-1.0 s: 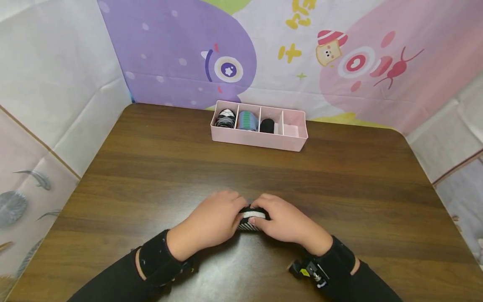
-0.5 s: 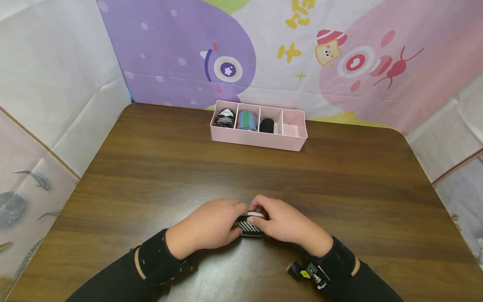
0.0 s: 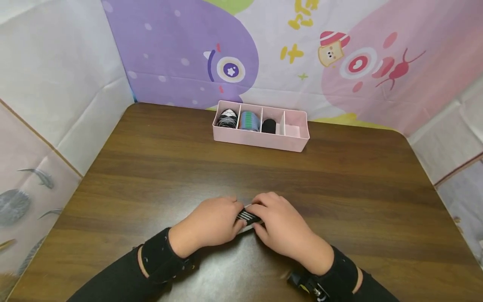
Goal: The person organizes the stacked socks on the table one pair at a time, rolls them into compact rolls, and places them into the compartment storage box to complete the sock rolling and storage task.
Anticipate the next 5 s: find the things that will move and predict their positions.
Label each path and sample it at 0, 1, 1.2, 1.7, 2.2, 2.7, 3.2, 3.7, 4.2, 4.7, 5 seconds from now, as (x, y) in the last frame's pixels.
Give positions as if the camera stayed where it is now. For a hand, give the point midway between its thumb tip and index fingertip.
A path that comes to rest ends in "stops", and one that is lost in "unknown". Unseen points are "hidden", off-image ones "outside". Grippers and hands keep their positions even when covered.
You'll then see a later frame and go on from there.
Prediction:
black and white striped socks: (248, 219) (248, 219) (253, 223) (261, 219) stops
left hand: (240, 217) (240, 214) (240, 221) (249, 221) (250, 221) (244, 208) (220, 131) (214, 118) (216, 124) stops
right hand: (246, 214) (251, 211) (251, 210) (257, 206) stops

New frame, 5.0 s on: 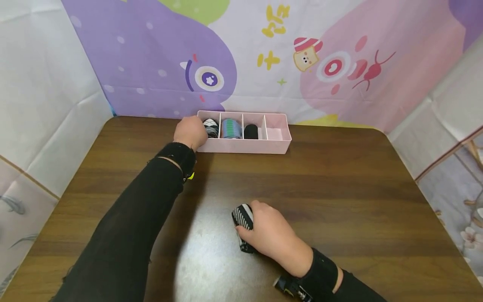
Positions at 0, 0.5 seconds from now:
black and white striped socks: (244, 226) (263, 183)
right hand: (241, 214) (260, 176)

